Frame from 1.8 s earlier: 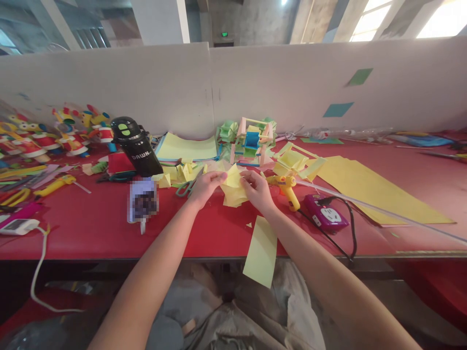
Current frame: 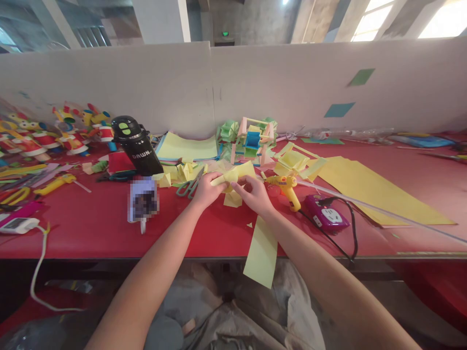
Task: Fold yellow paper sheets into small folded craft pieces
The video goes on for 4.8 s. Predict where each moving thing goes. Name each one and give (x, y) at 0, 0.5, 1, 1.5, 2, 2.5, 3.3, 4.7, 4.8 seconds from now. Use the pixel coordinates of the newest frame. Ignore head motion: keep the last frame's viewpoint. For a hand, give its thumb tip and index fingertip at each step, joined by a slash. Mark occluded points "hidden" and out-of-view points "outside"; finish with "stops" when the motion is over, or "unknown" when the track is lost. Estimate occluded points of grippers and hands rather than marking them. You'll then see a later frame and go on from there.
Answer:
pale yellow creased paper sheet: (233, 175) (237, 180) (236, 181) (237, 182) (237, 183) (238, 184) (238, 186) (233, 181) (233, 181)
left hand: (228, 183)/(228, 183) (236, 184)/(234, 187) (238, 188)/(233, 185) (238, 185)/(235, 185) (238, 186)/(235, 186) (238, 186)/(235, 183) (237, 187)/(237, 184) (225, 177)/(225, 177) (227, 177)/(227, 178)
right hand: (232, 183)/(236, 187) (238, 181)/(240, 185) (236, 180)/(235, 184) (236, 181)/(236, 184) (236, 182)/(235, 184) (236, 183)/(233, 184) (235, 185)/(234, 186) (230, 188)/(223, 183) (230, 188)/(223, 184)

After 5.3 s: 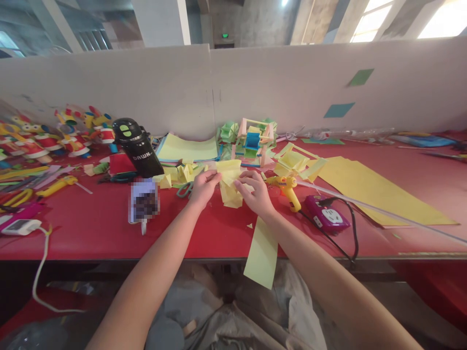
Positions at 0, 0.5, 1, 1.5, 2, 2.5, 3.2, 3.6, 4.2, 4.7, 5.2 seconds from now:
left hand: (224, 173)/(224, 171) (225, 174)/(224, 174) (224, 174)/(222, 174) (228, 176)/(225, 174) (231, 183)/(227, 177) (232, 184)/(227, 179) (230, 181)/(226, 178) (229, 181)/(226, 178) (232, 185)/(228, 180) stops

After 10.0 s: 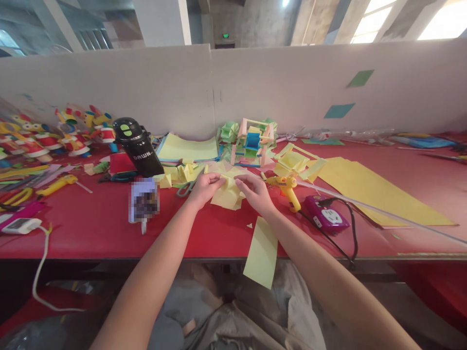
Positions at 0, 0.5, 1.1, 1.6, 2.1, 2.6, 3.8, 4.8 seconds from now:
left hand: (229, 179)/(228, 180) (231, 183)/(230, 179) (237, 188)/(237, 179) (236, 185)/(235, 180) (233, 182)/(234, 181) (233, 187)/(237, 181) (233, 184)/(235, 182) (230, 184)/(233, 180)
right hand: (236, 181)/(233, 181) (234, 182)/(235, 183) (233, 183)/(234, 183) (238, 178)/(240, 182) (239, 178)/(238, 184) (239, 178)/(239, 183) (237, 180)/(240, 185) (228, 191)/(230, 187)

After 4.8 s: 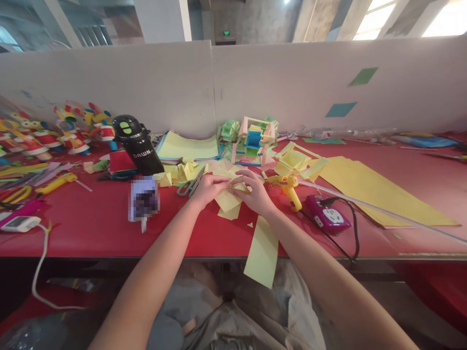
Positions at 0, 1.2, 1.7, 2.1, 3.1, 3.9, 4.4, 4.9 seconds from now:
left hand: (231, 182)/(233, 179) (233, 182)/(234, 180) (236, 185)/(235, 183) (236, 184)/(235, 182) (235, 184)/(234, 183) (239, 191)/(239, 189) (228, 179)/(228, 180) (228, 180)/(228, 179)
right hand: (229, 189)/(230, 186) (233, 185)/(236, 188) (234, 183)/(234, 188) (234, 182)/(234, 188) (235, 183)/(236, 186) (239, 178)/(254, 192) (237, 178)/(239, 184) (242, 174)/(243, 184)

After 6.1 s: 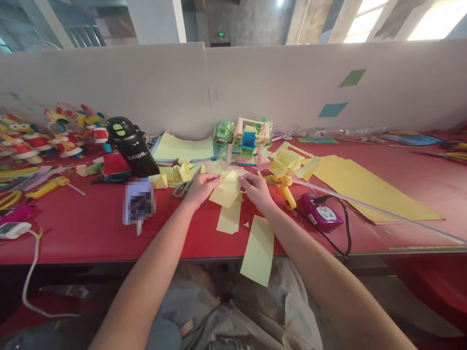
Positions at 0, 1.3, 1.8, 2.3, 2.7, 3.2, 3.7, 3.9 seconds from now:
left hand: (224, 179)/(224, 179) (234, 187)/(232, 186) (234, 186)/(231, 186) (232, 186)/(229, 186) (234, 187)/(231, 180) (234, 186)/(233, 183) (232, 187)/(230, 186) (231, 185)/(229, 185)

